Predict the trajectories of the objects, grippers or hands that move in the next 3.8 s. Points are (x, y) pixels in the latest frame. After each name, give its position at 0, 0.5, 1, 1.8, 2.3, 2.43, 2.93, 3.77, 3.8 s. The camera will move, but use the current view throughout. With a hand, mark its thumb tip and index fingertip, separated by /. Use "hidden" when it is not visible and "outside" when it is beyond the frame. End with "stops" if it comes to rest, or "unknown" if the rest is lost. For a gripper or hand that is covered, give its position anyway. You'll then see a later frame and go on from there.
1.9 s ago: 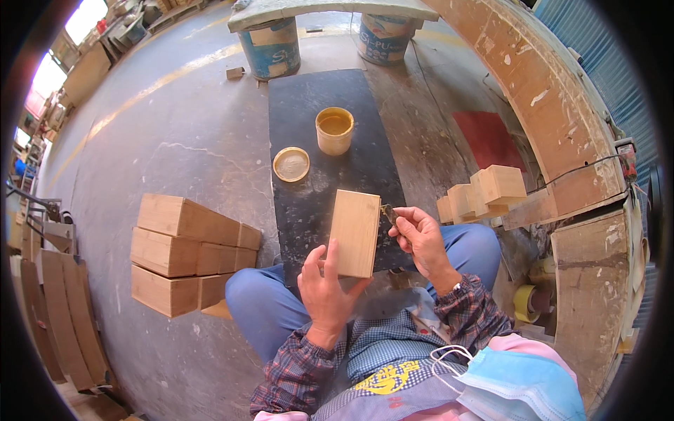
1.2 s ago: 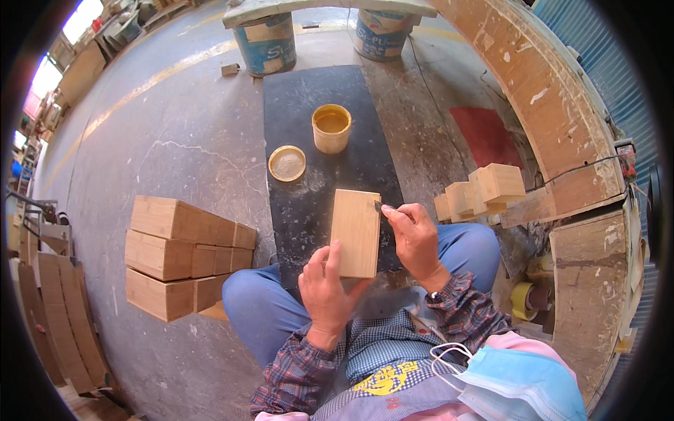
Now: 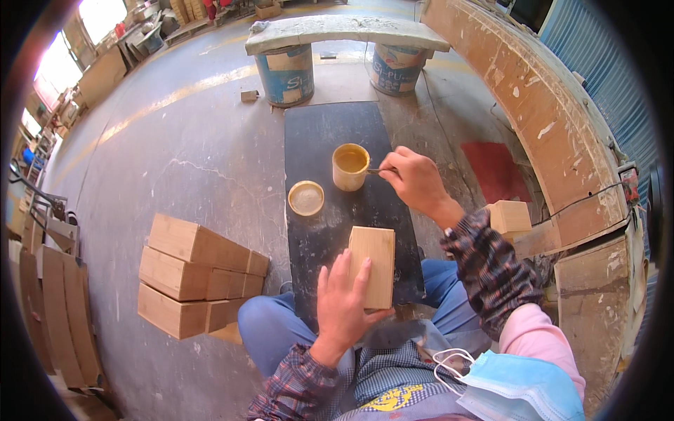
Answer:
small putty scraper: (376, 171) (359, 163) (354, 166) (418, 226) (396, 240) (398, 237) (395, 248) (400, 259) (400, 252)
left hand: (387, 310)/(367, 259) (393, 310)/(369, 260) (394, 307)/(368, 258) (373, 278)/(333, 242) (369, 279)/(331, 249) (369, 279)/(331, 249) unknown
right hand: (384, 173)/(386, 169) (361, 162)/(366, 160) (357, 162)/(362, 161) (427, 223)/(425, 229) (403, 238)/(402, 240) (403, 238)/(401, 233) (404, 249)/(398, 245) (414, 264)/(405, 263) (414, 256)/(405, 254)

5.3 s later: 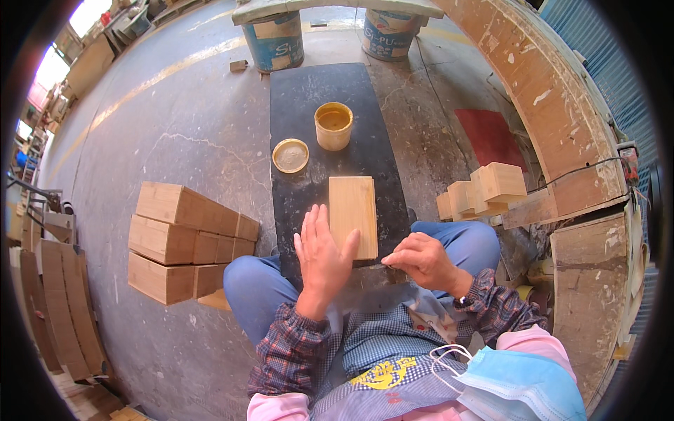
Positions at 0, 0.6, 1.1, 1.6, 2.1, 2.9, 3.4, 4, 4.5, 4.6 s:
bamboo box: hidden (353, 217) (351, 216) (349, 211) (343, 215) (350, 216) (336, 229) (354, 223) (362, 240) (362, 240)
small putty scraper: (384, 263) (384, 219) (385, 238) (402, 216) (427, 216) (433, 219) (411, 213) (405, 221) (378, 228) (378, 241)
right hand: (396, 257)/(387, 256) (394, 226)/(387, 220) (389, 239)/(385, 241) (412, 219)/(399, 221) (434, 215)/(426, 222) (440, 221)/(433, 226) (418, 215)/(413, 216) (411, 224)/(405, 217) (391, 229)/(383, 224) (393, 238)/(385, 234)

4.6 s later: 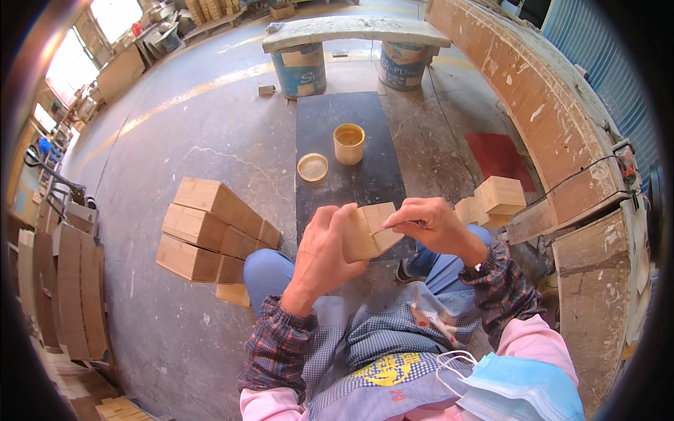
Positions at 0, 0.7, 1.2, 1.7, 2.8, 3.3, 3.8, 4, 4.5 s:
bamboo box: (369, 232) (358, 219) (359, 220) (390, 221) (516, 185) stops
bamboo box: (233, 295) (233, 295) (233, 295) (233, 295) (233, 295) (243, 293) (242, 292) (239, 301) (259, 302)
small putty scraper: (381, 229) (422, 214) (424, 209) (428, 210) hidden (525, 139) (493, 154) (478, 161) (429, 183)
left hand: (360, 258)/(352, 205) (360, 243)/(343, 184) (357, 251)/(331, 211) (379, 217)/(361, 204) (272, 255)/(250, 240) (263, 302)/(234, 294) (262, 290)/(234, 297) (236, 313)/(229, 314) (203, 304)/(227, 290)
right hand: (393, 228)/(387, 224) (430, 213)/(423, 211) (428, 224)/(421, 219) (422, 244)/(419, 220) (554, 208)/(552, 209) (519, 158)/(519, 147) (475, 156)/(473, 143) (488, 165)/(484, 152) (438, 201)/(436, 189)

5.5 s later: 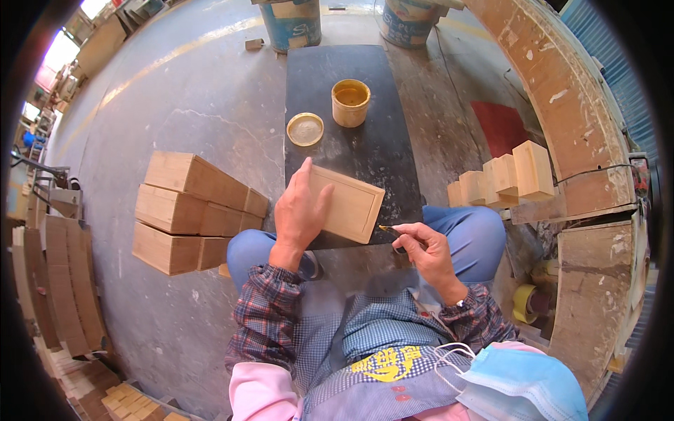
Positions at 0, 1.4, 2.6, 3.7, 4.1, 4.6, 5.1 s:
bamboo box: (341, 204) (339, 202) (344, 208) (343, 200) (345, 215) (339, 219) (341, 221)
small putty scraper: (392, 230) (403, 190) (394, 177) (414, 208) (401, 196) (371, 185) (369, 186)
left hand: (330, 188)/(307, 159) (361, 248)/(341, 218) (314, 192)/(306, 188) (344, 225)/(315, 182) (334, 190)/(323, 184) stops
right hand: (401, 238)/(394, 230) (408, 197)/(403, 188) (402, 181)/(390, 178) (422, 213)/(414, 205) (410, 203)/(404, 192) (383, 196)/(374, 184) (380, 201)/(370, 189)

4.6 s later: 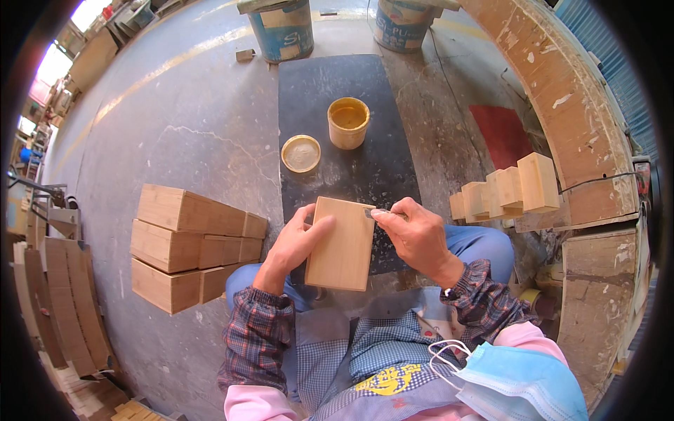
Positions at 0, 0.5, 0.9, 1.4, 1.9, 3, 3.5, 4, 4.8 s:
bamboo box: (341, 244) (342, 246) (343, 246) (343, 246) (329, 243) (320, 251) (320, 251) (321, 249) (338, 241)
small putty scraper: (374, 214) (372, 215) (372, 220) (374, 215) (389, 207) (367, 231) (371, 229) (381, 232) (428, 232)
left hand: (332, 219)/(318, 206) (334, 224)/(318, 208) (335, 224)/(319, 207) (334, 224)/(320, 209) (330, 219)/(330, 201) (327, 225)/(326, 206) (327, 224)/(326, 206) (329, 225)/(331, 204) (333, 279)/(284, 225)
right hand: (387, 224)/(377, 213) (384, 229)/(373, 217) (385, 232)/(374, 221) (386, 227)/(375, 217) (398, 216)/(391, 208) (382, 235)/(370, 228) (385, 236)/(377, 228) (392, 239)/(388, 233) (433, 238)/(428, 227)

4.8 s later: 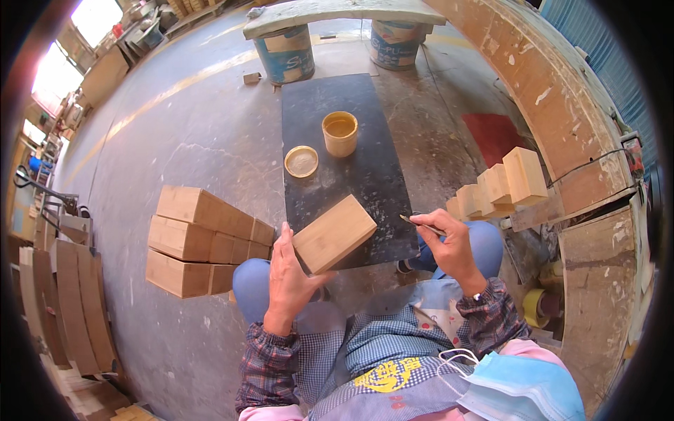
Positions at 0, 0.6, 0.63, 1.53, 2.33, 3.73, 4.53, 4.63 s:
small putty scraper: (413, 221) (377, 199) (376, 196) (374, 212) (375, 212) (392, 224) (387, 230) (385, 225)
left hand: (330, 271)/(286, 221) (320, 271)/(291, 222) (320, 271)/(291, 222) (319, 270)/(292, 223) (319, 270)/(292, 223) (322, 266)/(291, 219) (342, 252)/(319, 199) (344, 251)/(325, 197)
right hand: (418, 227)/(412, 217) (363, 211)/(364, 199) (360, 209)/(362, 198) (378, 218)/(372, 212) (383, 215)/(377, 209) (399, 225)/(393, 221) (390, 236)/(385, 226) (390, 232)/(385, 221)

